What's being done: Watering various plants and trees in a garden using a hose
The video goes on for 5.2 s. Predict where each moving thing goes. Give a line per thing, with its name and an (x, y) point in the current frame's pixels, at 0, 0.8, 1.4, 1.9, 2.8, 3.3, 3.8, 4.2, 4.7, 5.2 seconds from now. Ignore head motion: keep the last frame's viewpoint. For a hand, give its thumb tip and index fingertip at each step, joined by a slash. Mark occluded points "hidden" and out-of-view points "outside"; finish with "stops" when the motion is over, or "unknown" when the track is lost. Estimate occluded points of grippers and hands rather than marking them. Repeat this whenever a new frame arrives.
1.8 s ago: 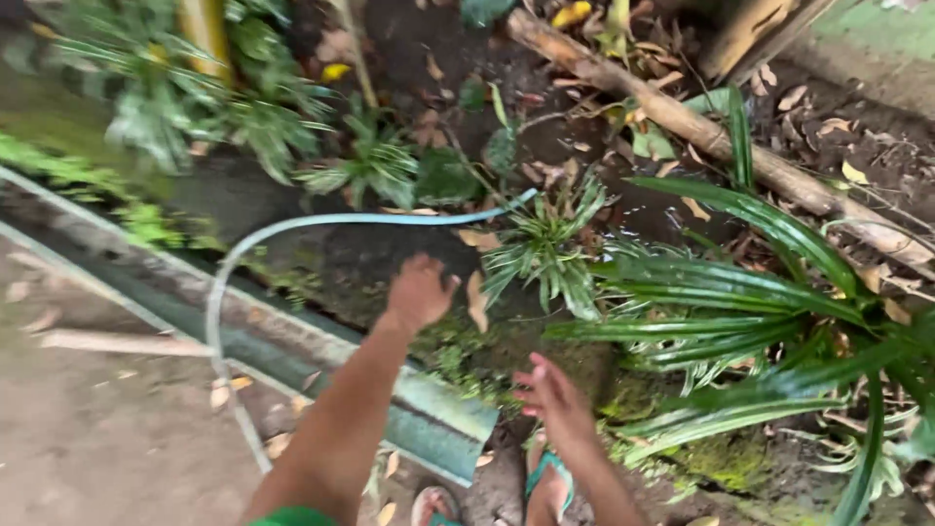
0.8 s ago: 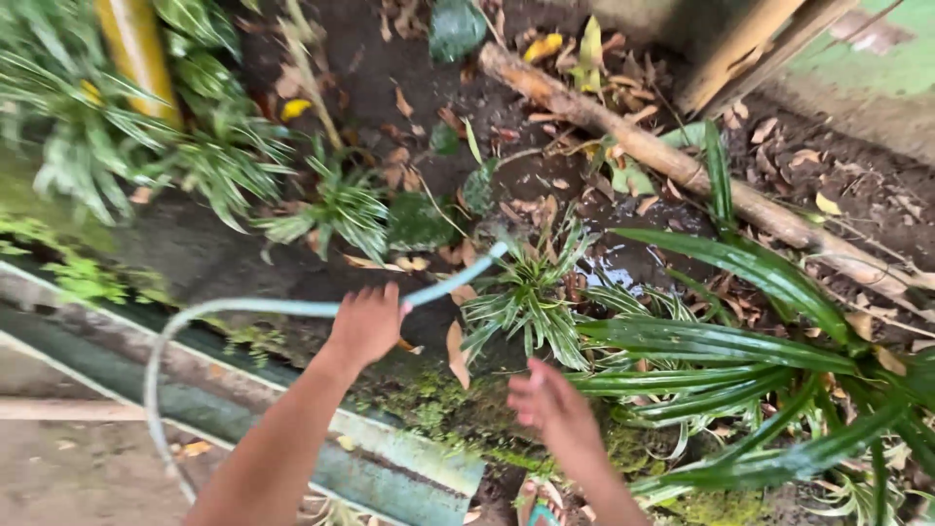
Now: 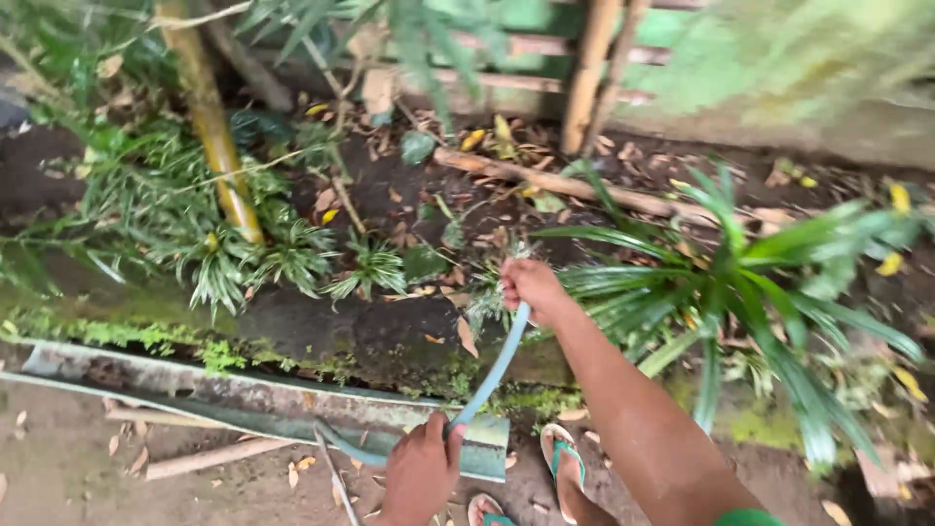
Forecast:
light blue garden hose: (485, 392) (612, 436) (706, 432) (773, 522) (624, 448) (421, 456) (228, 478) (150, 448) (222, 439) outside
left hand: (459, 427)/(445, 436) (566, 475)/(544, 473) (677, 408)/(655, 441) (795, 283)/(765, 334) (541, 274)/(569, 293) (372, 496)/(425, 469) outside outside outside outside
right hand: (505, 273)/(505, 275) (627, 269)/(631, 293) (743, 324)/(736, 333) (790, 356)/(775, 351) (594, 305)/(573, 281) (330, 294)/(326, 277) (234, 205)/(236, 200) (225, 195)/(220, 191) (318, 222)/(309, 214) (277, 250)/(272, 241)

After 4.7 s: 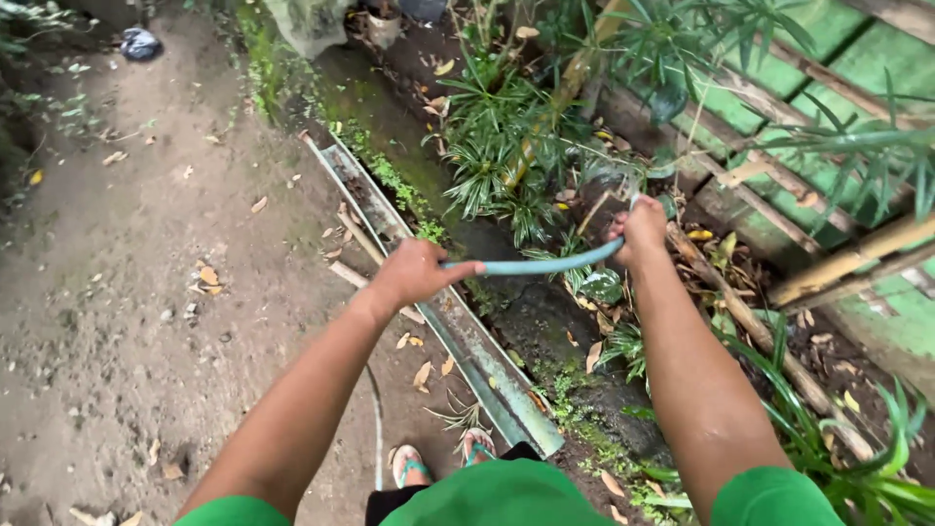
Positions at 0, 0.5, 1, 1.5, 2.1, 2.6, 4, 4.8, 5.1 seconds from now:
light blue garden hose: (526, 267) (489, 294) (418, 253) (295, 222) (212, 135) (189, 104) (141, 93) (126, 84) (128, 81)
left hand: (481, 270)/(440, 291) (428, 311)/(403, 323) (345, 275)/(317, 292) (221, 263)/(198, 286) (134, 170)/(120, 197) (116, 126)/(98, 159) (63, 110)/(49, 143) (59, 108)/(46, 144) (56, 103)/(45, 139)
right hand: (642, 204)/(638, 196) (630, 202)/(627, 195) (565, 141)/(564, 134) (428, 56)/(425, 50) outside outside outside outside outside

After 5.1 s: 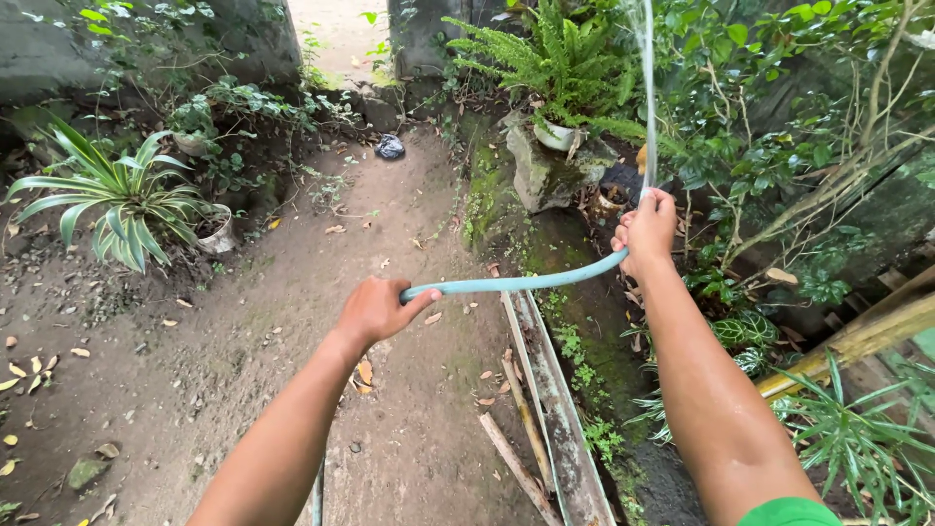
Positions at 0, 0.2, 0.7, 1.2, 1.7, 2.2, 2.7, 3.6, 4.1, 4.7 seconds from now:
light blue garden hose: (489, 285) (489, 281) (484, 275) (481, 268) (486, 263) (489, 264) (488, 267) (489, 262) stops
left hand: (437, 297)/(402, 316) (437, 296)/(402, 313) (428, 287)/(395, 305) (430, 275)/(391, 298) (434, 270)/(395, 292) (436, 272)/(395, 293) (436, 274)/(398, 296) (437, 272)/(400, 296) (436, 273)/(400, 295) (429, 273)/(391, 297)
right hand: (651, 195)/(645, 188) (649, 191)/(644, 185) (644, 185)/(639, 180) (640, 178)/(627, 176) (651, 184)/(639, 179) (653, 191)/(643, 187) (652, 192)/(639, 188) (664, 176)/(653, 171) (663, 178)/(653, 173) (651, 178)/(641, 174)

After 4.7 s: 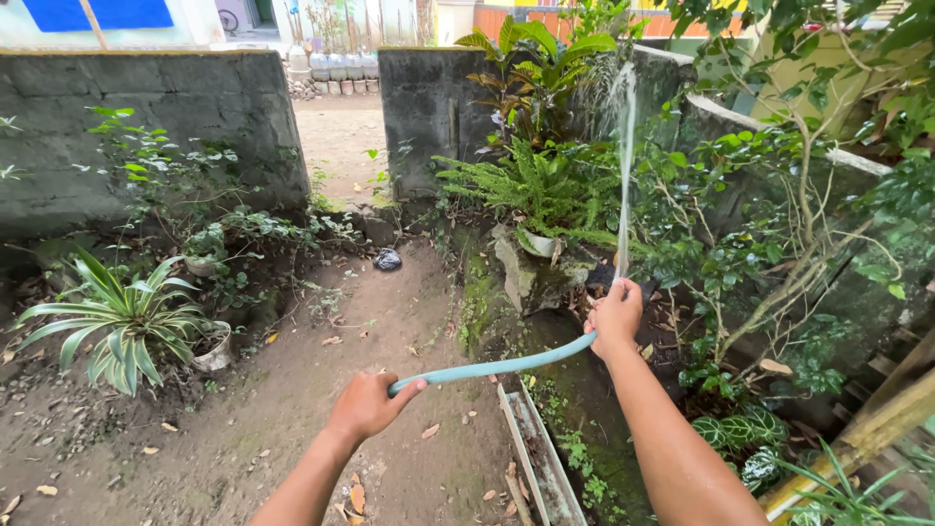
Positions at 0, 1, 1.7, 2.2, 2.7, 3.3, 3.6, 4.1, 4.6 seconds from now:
light blue garden hose: (475, 370) (471, 368) (473, 373) (471, 389) (478, 391) (482, 406) (485, 409) (481, 414) (462, 411)
left hand: (424, 383)/(387, 409) (421, 383)/(385, 410) (422, 389)/(390, 415) (419, 405)/(386, 430) (426, 406)/(391, 430) (432, 415)/(398, 435) (434, 418)/(400, 438) (433, 423)/(395, 447) (414, 428)/(378, 454)
right hand: (622, 284)/(613, 280) (621, 278)/(612, 274) (621, 285)/(617, 280) (606, 296)/(600, 292) (613, 293)/(607, 290) (615, 328)/(609, 324) (620, 333)/(614, 329) (616, 351)/(610, 344) (585, 337)/(581, 331)

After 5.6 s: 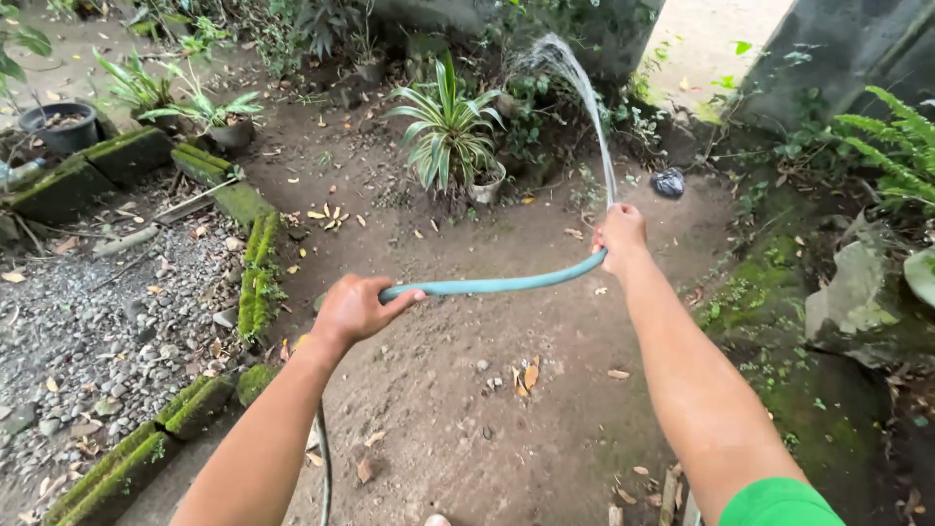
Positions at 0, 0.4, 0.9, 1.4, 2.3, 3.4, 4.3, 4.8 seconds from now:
light blue garden hose: (470, 286) (467, 264) (467, 224) (456, 217) (443, 220) (445, 222) (431, 241) (433, 238)
left hand: (420, 301)/(384, 312) (416, 271)/(385, 282) (431, 228)/(398, 239) (415, 219)/(383, 232) (399, 215)/(368, 230) (402, 219)/(371, 234) (386, 229)/(355, 245) (388, 226)/(358, 243)
right hand: (613, 208)/(608, 207) (600, 190)/(596, 189) (591, 159)/(586, 157) (577, 152)/(573, 150) (566, 171)/(563, 169) (566, 173)/(563, 170) (534, 208)/(532, 213) (535, 203)/(533, 209)

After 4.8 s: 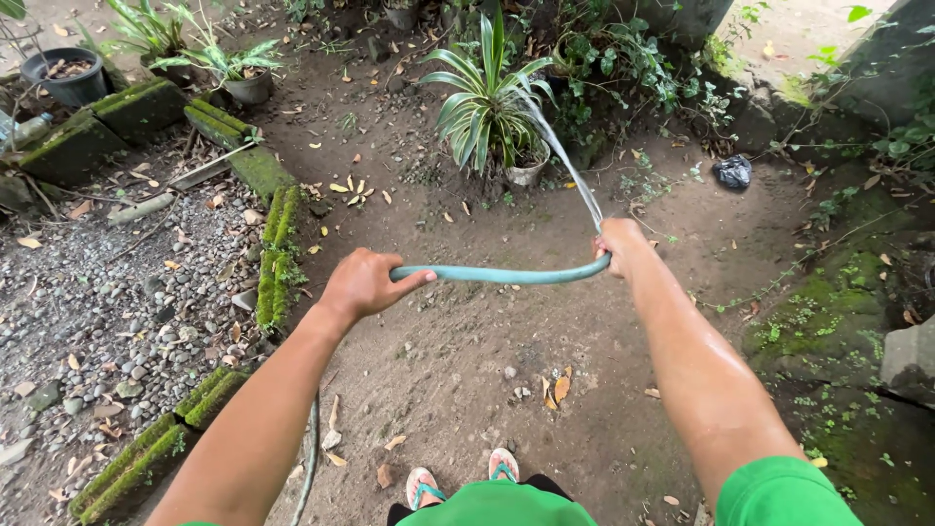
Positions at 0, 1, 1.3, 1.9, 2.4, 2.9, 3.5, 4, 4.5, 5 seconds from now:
light blue garden hose: (479, 275) (490, 280) (476, 275) (489, 271) (503, 260) (507, 250) (504, 225) (409, 141) (356, 104) (344, 89)
left hand: (431, 278)/(393, 292) (444, 283)/(406, 296) (428, 281)/(390, 294) (440, 278)/(402, 290) (455, 269)/(418, 282) (464, 260)/(425, 275) (460, 238)/(421, 256) (359, 153)/(334, 172) (310, 111)/(286, 136) (294, 77)/(273, 101)
right hand: (601, 228)/(597, 234) (613, 256)/(606, 252) (597, 224)/(592, 231) (623, 218)/(609, 221) (654, 203)/(645, 198) (653, 192)/(643, 188) (629, 145)/(621, 145) (516, 34)/(511, 38) (459, 13)/(456, 20) (447, 26)/(443, 33)

